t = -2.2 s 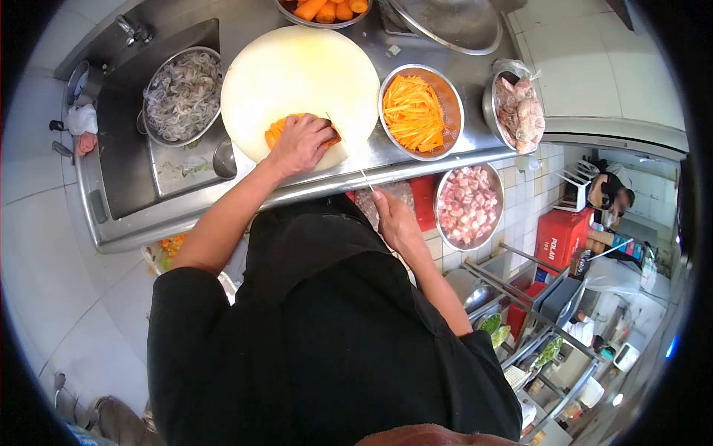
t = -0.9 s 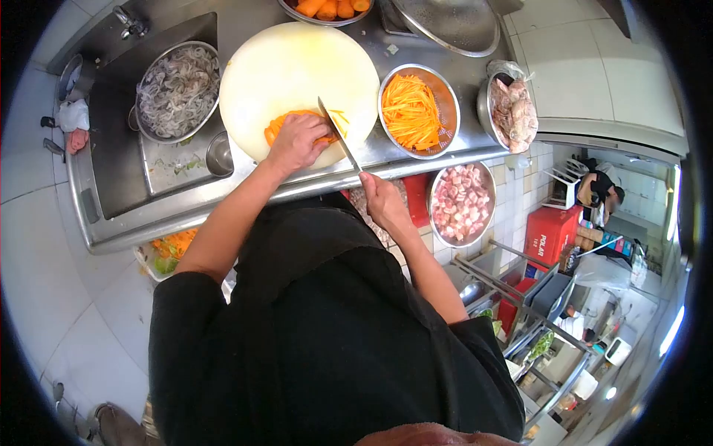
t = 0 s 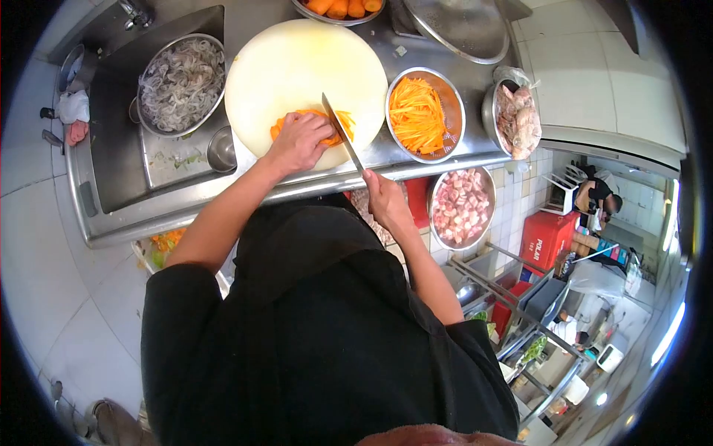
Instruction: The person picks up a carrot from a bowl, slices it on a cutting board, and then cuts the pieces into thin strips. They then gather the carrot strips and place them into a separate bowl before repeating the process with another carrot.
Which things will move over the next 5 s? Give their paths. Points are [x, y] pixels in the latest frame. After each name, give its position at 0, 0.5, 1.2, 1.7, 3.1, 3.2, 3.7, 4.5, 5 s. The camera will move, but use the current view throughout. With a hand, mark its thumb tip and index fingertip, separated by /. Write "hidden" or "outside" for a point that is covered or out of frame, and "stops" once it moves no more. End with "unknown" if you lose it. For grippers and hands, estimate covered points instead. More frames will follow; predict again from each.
steel cleaver with wooden handle: [346, 139] [349, 149] [345, 149] [342, 144] [334, 140] [332, 141] [327, 137] [327, 144] [323, 140]
left hand: [324, 147]/[330, 137] [325, 147]/[328, 136] [320, 147]/[324, 136] [319, 148]/[323, 137] [311, 148]/[314, 135] [312, 149]/[314, 135] [310, 147]/[312, 136] [304, 146]/[307, 134] [303, 147]/[306, 137]
right hand: [368, 173]/[364, 182] [373, 183]/[370, 196] [372, 183]/[366, 196] [364, 177]/[360, 190] [357, 170]/[355, 181] [354, 172]/[353, 178] [349, 168]/[348, 177] [349, 173]/[351, 187] [343, 170]/[344, 180]

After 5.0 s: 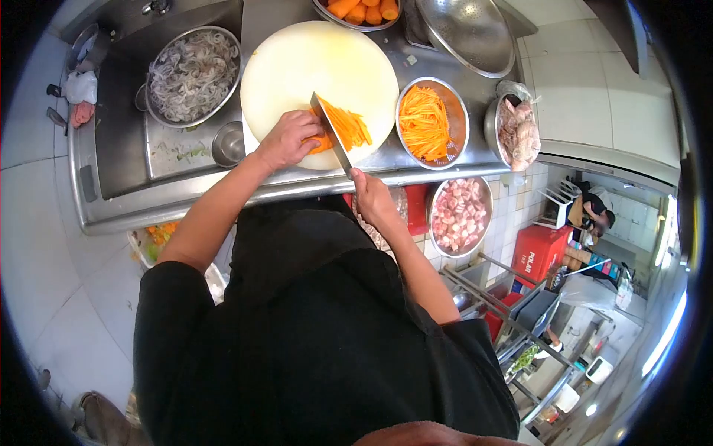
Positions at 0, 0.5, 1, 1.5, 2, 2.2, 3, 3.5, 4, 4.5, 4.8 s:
steel cleaver with wooden handle: [335, 139] [333, 143] [331, 141] [326, 138] [327, 141] [324, 142] [322, 144] [320, 144] [321, 148] [315, 139] [315, 143]
left hand: [316, 145]/[319, 135] [311, 145]/[314, 134] [312, 144]/[313, 134] [306, 146]/[308, 135] [305, 145]/[311, 133] [305, 148]/[309, 136] [305, 148]/[307, 136] [285, 144]/[287, 133] [295, 145]/[303, 136] stops
right hand: [355, 169]/[353, 181] [354, 173]/[354, 187] [354, 168]/[354, 184] [349, 167]/[348, 182] [350, 169]/[350, 184] [347, 176]/[347, 188] [344, 174]/[344, 184] [343, 173]/[344, 187] [346, 180]/[345, 190] [339, 170]/[341, 184] [337, 172]/[339, 186]

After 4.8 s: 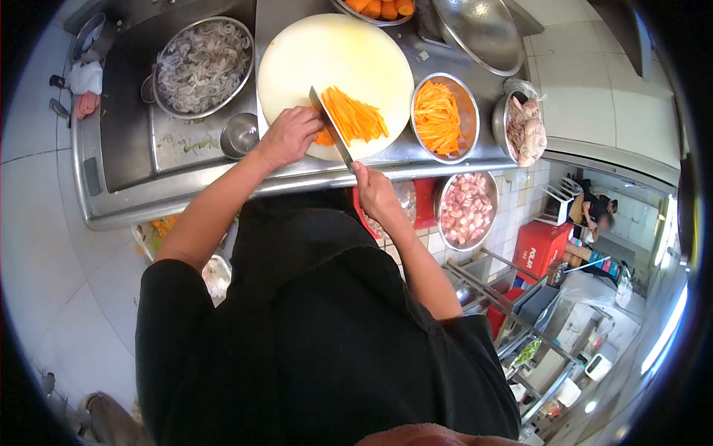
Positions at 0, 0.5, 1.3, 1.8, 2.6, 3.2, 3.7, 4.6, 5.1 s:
steel cleaver with wooden handle: [334, 134] [333, 136] [330, 142] [329, 141] [330, 148] [322, 142] [321, 142] [322, 148] [341, 144]
left hand: [315, 138]/[320, 129] [310, 135]/[315, 126] [308, 135]/[315, 129] [304, 130]/[309, 122] stops
right hand: [358, 163]/[357, 178] [355, 167]/[354, 182] [352, 177]/[352, 189] [350, 171]/[348, 184] [352, 181]/[350, 199] [341, 178]/[340, 193] [342, 179]/[342, 193] [345, 184]/[345, 195] [364, 178]/[360, 210]

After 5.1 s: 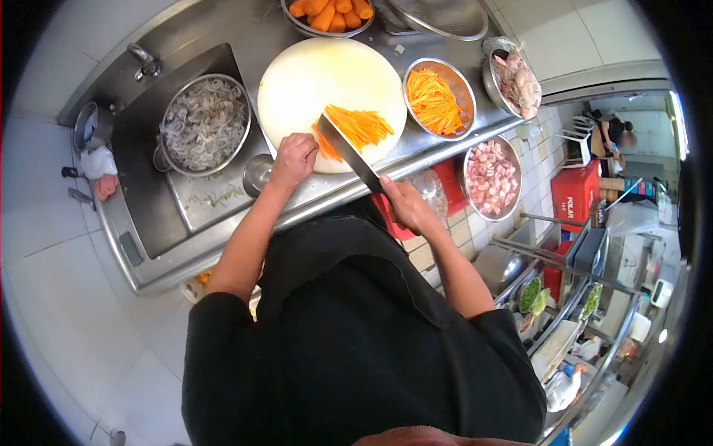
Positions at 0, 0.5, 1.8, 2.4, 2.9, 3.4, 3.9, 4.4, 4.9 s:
steel cleaver with wooden handle: [352, 154] [388, 158] [388, 158] [454, 135] [467, 127] [387, 139] [384, 140] [487, 130] [492, 164]
bunch of cut carrot pieces: [353, 128] [355, 125] [342, 118] [431, 81] [435, 98] stops
left hand: [315, 150]/[316, 146] [379, 183]/[383, 148] [368, 121]/[330, 105] [445, 93]/[432, 65] [386, 97]/[383, 85] [317, 139]/[295, 125] [359, 118]/[339, 102] [444, 106]/[442, 102] [447, 126]/[440, 125]
right hand: [383, 177]/[389, 208] [403, 192]/[418, 172] [403, 154]/[402, 175] [463, 146]/[459, 161] [474, 163]/[469, 168] [408, 170]/[407, 174] [396, 176]/[394, 179] [478, 163]/[475, 163] [476, 193]/[473, 193]

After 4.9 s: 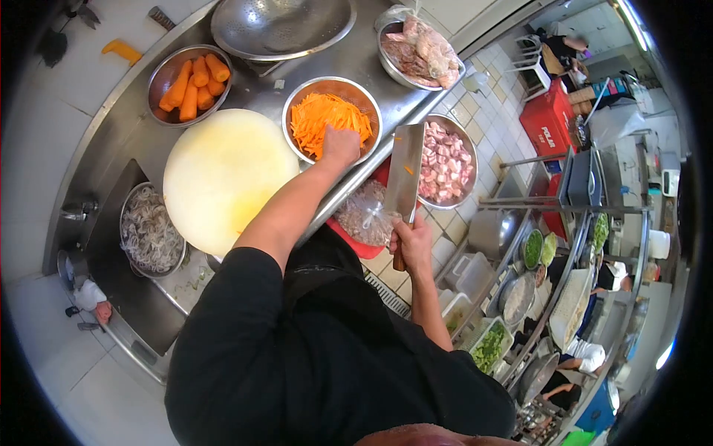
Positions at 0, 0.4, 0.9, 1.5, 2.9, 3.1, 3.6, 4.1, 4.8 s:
steel cleaver with wooden handle: [404, 176] [387, 160] [370, 131] [299, 173] [289, 185] [292, 193] [286, 199] [293, 185] [277, 194]
large peeled carrot: [168, 100] [168, 100] [168, 100] [169, 93] [243, 201] [240, 197] [239, 202] [246, 187] [237, 201]
left hand: [354, 144]/[348, 145] [364, 138]/[359, 126] [321, 105]/[311, 90] [171, 106]/[173, 84] [254, 215]/[262, 188] [245, 215]/[239, 192] [254, 219]/[243, 197] [253, 204]/[249, 176] [254, 211]/[245, 201]
right hand: [394, 218]/[393, 217] [384, 200]/[384, 200] [368, 179]/[368, 176] [318, 214]/[322, 211] [316, 207]/[328, 207] [318, 216]/[327, 211] [318, 219]/[325, 212] [319, 208]/[328, 202] [312, 210]/[317, 205]

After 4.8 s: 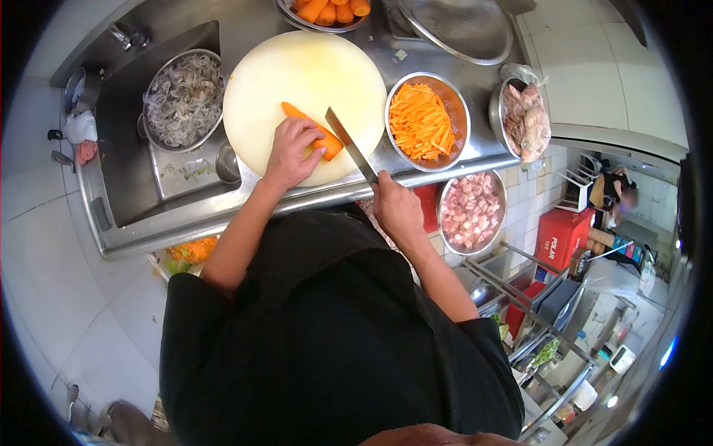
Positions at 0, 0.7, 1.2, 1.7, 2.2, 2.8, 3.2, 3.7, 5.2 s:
steel cleaver with wooden handle: [354, 151] [350, 152] [333, 135] [344, 150] [342, 147] [332, 135] [336, 142] [340, 153] [336, 155]
right hand: [377, 187]/[383, 185] [385, 195]/[386, 192] [362, 174]/[363, 171] [375, 196]/[377, 193] [372, 191]/[374, 189] [357, 176]/[359, 173] [358, 175]/[367, 178] [368, 195]/[372, 194] [363, 202]/[367, 201]

